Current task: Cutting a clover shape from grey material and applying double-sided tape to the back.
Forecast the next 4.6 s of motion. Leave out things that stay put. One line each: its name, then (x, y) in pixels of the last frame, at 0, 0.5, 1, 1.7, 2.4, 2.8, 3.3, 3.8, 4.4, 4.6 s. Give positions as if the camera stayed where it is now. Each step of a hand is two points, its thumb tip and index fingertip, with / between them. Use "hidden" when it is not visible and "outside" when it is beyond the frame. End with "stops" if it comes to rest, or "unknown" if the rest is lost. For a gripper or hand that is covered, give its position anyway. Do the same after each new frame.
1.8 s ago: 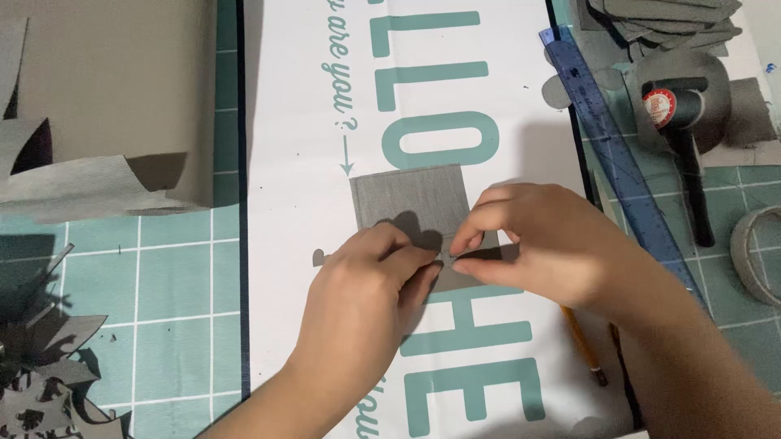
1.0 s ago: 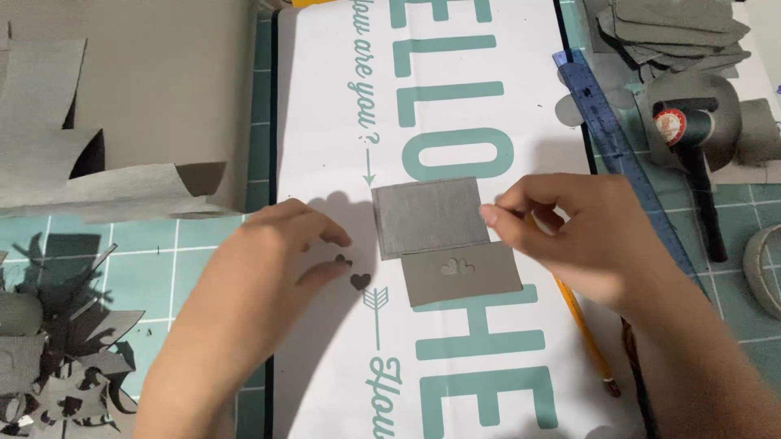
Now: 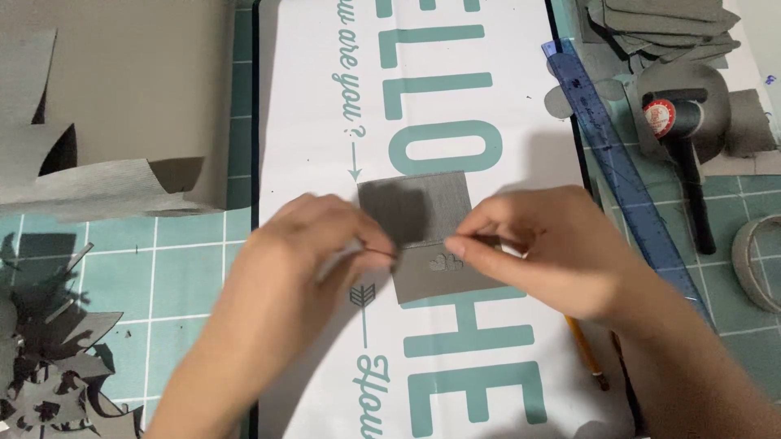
small grey heart cutout: (395, 260) (465, 317) (459, 274) (449, 264) (438, 266) (435, 270) stops
left hand: (381, 259)/(386, 254) (468, 312)/(457, 338) (473, 307)/(442, 256) (457, 283)/(440, 258) (432, 299)/(425, 257) (430, 291)/(436, 284) (430, 289)/(428, 271) (440, 293)/(424, 275) (450, 291)/(425, 267) (454, 289)/(426, 263)
right hand: (455, 247)/(452, 253) (470, 302)/(469, 310) (470, 261)/(473, 278) (475, 218)/(457, 223) (463, 270)/(458, 257) (457, 261)/(439, 261) stops

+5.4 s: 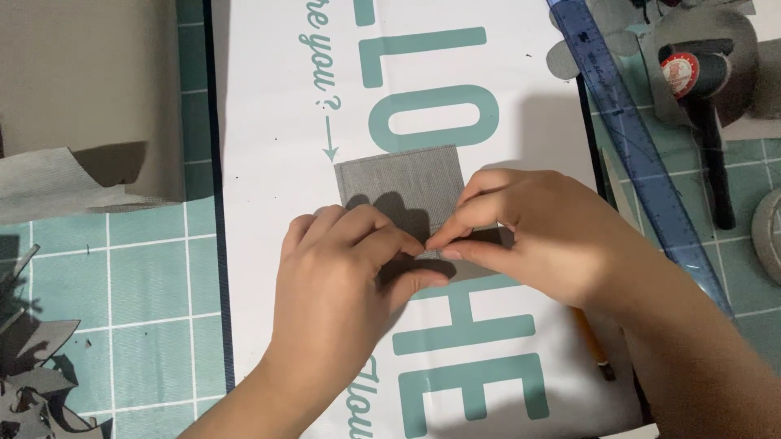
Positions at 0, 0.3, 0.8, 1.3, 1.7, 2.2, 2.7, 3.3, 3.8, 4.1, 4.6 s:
small grey heart cutout: hidden (327, 275) (327, 275) (331, 274) (439, 278) (451, 276) (437, 250) (447, 262) stops
left hand: (450, 273)/(417, 249) (299, 179)/(285, 212) (325, 315)/(316, 268) (327, 280)/(323, 279) (414, 280)/(430, 273) (438, 305)/(443, 286) (437, 268)/(436, 244) (424, 271)/(437, 247) (418, 268)/(433, 250) stops
right hand: (449, 253)/(432, 251) (452, 240)/(432, 241) (464, 207)/(445, 211) (461, 208)/(442, 211) (445, 270)/(448, 288) (457, 261)/(460, 269) (450, 252)/(452, 254) (465, 263)/(490, 274) (473, 265)/(499, 268) (459, 270)/(475, 256) (459, 279)/(456, 264)

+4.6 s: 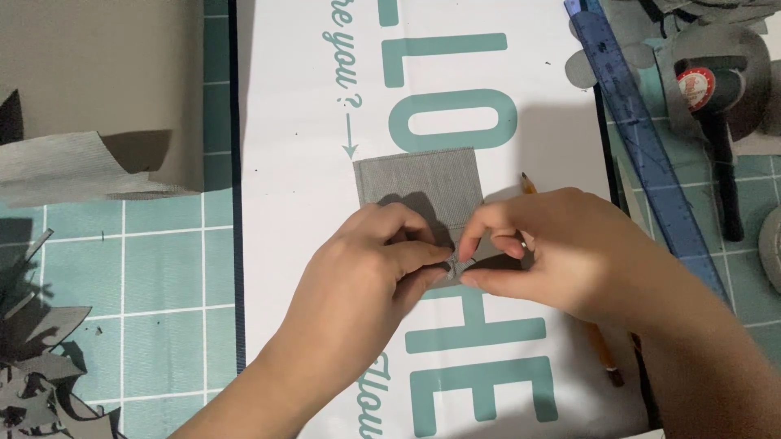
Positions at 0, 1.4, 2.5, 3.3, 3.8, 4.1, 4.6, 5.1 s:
left hand: (438, 271)/(452, 258) (448, 274)/(452, 245) (441, 281)/(443, 246) (438, 283)/(443, 256) (443, 290)/(438, 248) (444, 292)/(442, 254) (434, 280)/(428, 253) (437, 284)/(431, 251)
right hand: (474, 283)/(472, 268) (472, 277)/(480, 269) (468, 279)/(457, 262) (471, 275)/(462, 269) (469, 254)/(461, 243) (462, 260)/(456, 243) (460, 258)/(455, 245) (471, 272)/(462, 268)

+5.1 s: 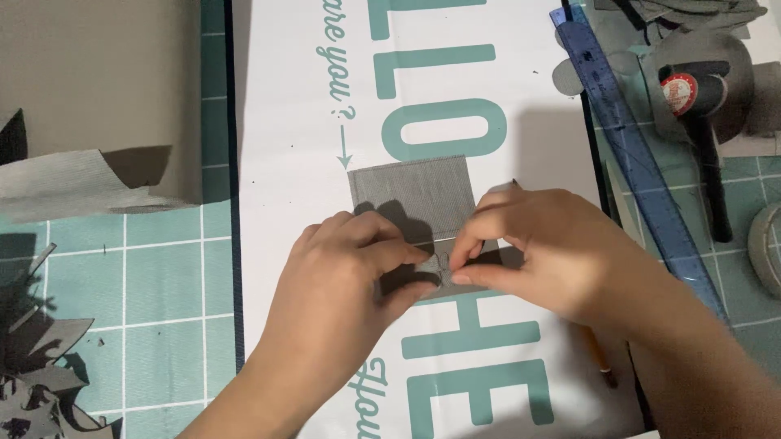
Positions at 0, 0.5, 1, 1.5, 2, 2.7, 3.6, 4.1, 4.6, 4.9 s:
left hand: (430, 291)/(423, 259) (426, 289)/(425, 261) (420, 280)/(419, 251) (346, 227)/(350, 215) (411, 309)/(400, 250) (446, 301)/(431, 261) (429, 295)/(426, 269) stops
right hand: (464, 278)/(455, 274) (458, 284)/(455, 273) (466, 274)/(460, 257) (511, 224)/(506, 227) (500, 297)/(491, 240) (454, 289)/(453, 277) (456, 290)/(448, 272) (458, 276)/(448, 262) stops

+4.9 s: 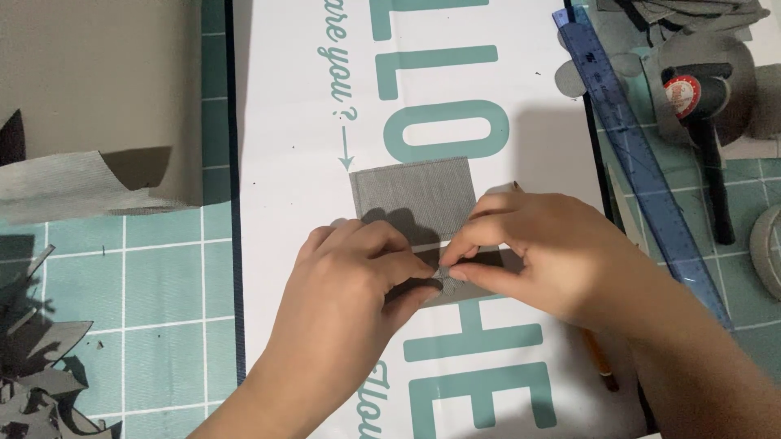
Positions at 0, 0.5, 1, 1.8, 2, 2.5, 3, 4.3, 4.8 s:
left hand: (429, 294)/(429, 276) (435, 297)/(431, 276) (435, 297)/(432, 272) (435, 293)/(437, 277) (437, 301)/(430, 263) (440, 299)/(433, 265) (438, 303)/(432, 265) (407, 280)/(437, 257) (424, 281)/(442, 262)
right hand: (463, 274)/(446, 267) (459, 274)/(448, 263) (460, 295)/(449, 273) (460, 285)/(448, 276) (469, 276)/(458, 260) (464, 281)/(459, 267) (460, 304)/(450, 264) (468, 270)/(446, 265) (459, 274)/(448, 266)

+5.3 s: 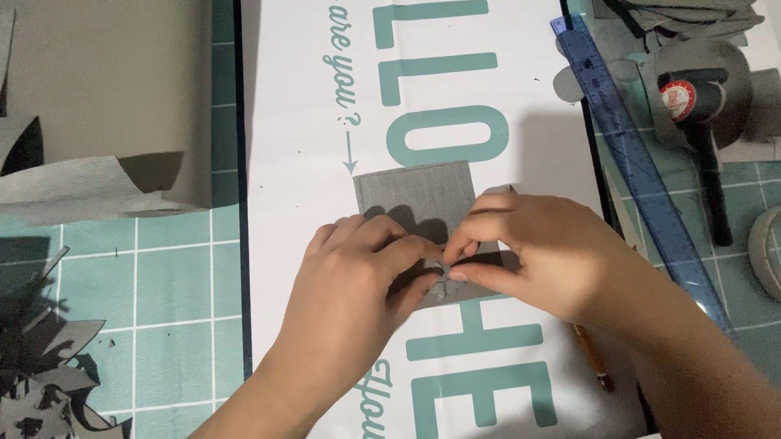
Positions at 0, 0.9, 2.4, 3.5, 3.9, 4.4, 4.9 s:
small grey heart cutout: (453, 287) (453, 287) (453, 287) (453, 288) (453, 282) (474, 287) (461, 280)
left hand: (431, 280)/(429, 255) (431, 281)/(434, 261) (439, 302)/(431, 259) (432, 299)/(432, 272) (442, 274)/(435, 272) (467, 300)/(472, 285) (456, 281)/(456, 274)
right hand: (459, 273)/(451, 263) (466, 275)/(454, 263) (464, 300)/(465, 279) (465, 306)/(467, 285) (469, 308)/(484, 304) (483, 290)/(498, 276) (651, 330)/(690, 334)

